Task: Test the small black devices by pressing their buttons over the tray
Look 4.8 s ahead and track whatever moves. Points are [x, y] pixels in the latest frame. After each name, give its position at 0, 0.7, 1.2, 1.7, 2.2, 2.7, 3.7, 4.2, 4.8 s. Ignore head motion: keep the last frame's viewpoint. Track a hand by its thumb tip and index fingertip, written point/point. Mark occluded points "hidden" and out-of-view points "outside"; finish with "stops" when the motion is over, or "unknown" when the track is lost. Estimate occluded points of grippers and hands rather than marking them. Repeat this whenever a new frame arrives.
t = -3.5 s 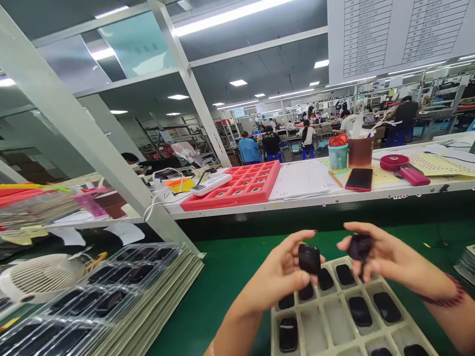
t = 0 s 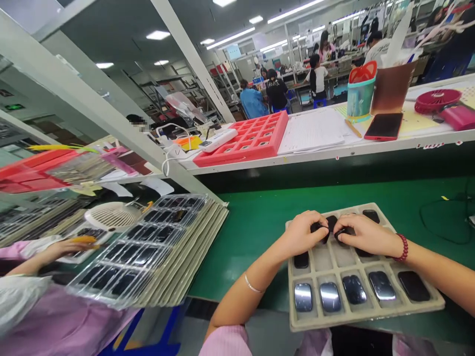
small black smartwatch body: [319, 231] hidden hidden hidden [321, 252] stops
small black smartwatch body: [344, 233] hidden hidden hidden [343, 254] stops
small black smartwatch body: [364, 252] [363, 246] [350, 224] [338, 205] [336, 207] [335, 207] [336, 212] stops
small black smartwatch body: hidden [383, 240] [356, 205] [353, 203] [355, 203] [352, 210] [357, 212] stops
left hand: [327, 230]/[329, 232] [366, 249]/[364, 241] unknown
right hand: [340, 235]/[334, 236] [384, 244]/[384, 235] [349, 205]/[349, 202] [357, 203]/[344, 195] [362, 204]/[350, 193] [355, 210]/[345, 200] [354, 214]/[348, 210] stops

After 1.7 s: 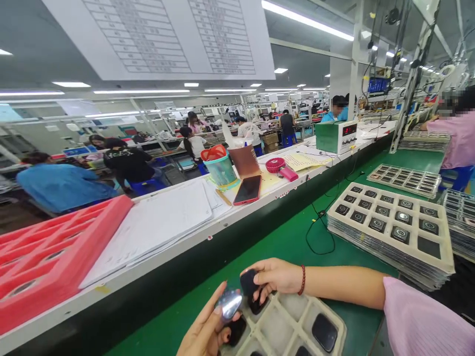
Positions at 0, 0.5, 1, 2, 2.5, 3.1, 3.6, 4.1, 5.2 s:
small black smartwatch body: [229, 304] [227, 310] [227, 310] [229, 318] [231, 320] [231, 320] [229, 316] [227, 319] [228, 315]
small black smartwatch body: [250, 282] [240, 290] [241, 302] [246, 302] [247, 303] [246, 306] [244, 302] [244, 307] [245, 302]
left hand: [223, 300]/[222, 283] [225, 306]/[227, 288] [232, 310]/[232, 290] [238, 316]/[239, 298] [237, 315]/[240, 302] [239, 315]/[241, 301] [240, 323]/[237, 298] [236, 321]/[235, 300] [238, 321]/[234, 293]
right hand: [250, 283]/[239, 276] [255, 281]/[242, 271] [252, 294]/[241, 285] [252, 301]/[247, 297] [252, 301]/[247, 298] [252, 302]/[246, 299] [256, 306]/[243, 296] [255, 306]/[242, 298] [256, 306]/[243, 291]

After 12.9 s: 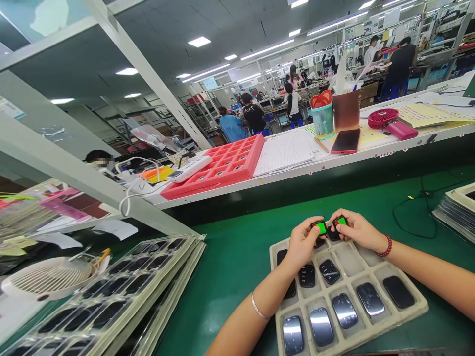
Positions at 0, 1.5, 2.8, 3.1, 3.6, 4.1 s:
left hand: [322, 226]/[325, 220] [321, 233]/[319, 218] stops

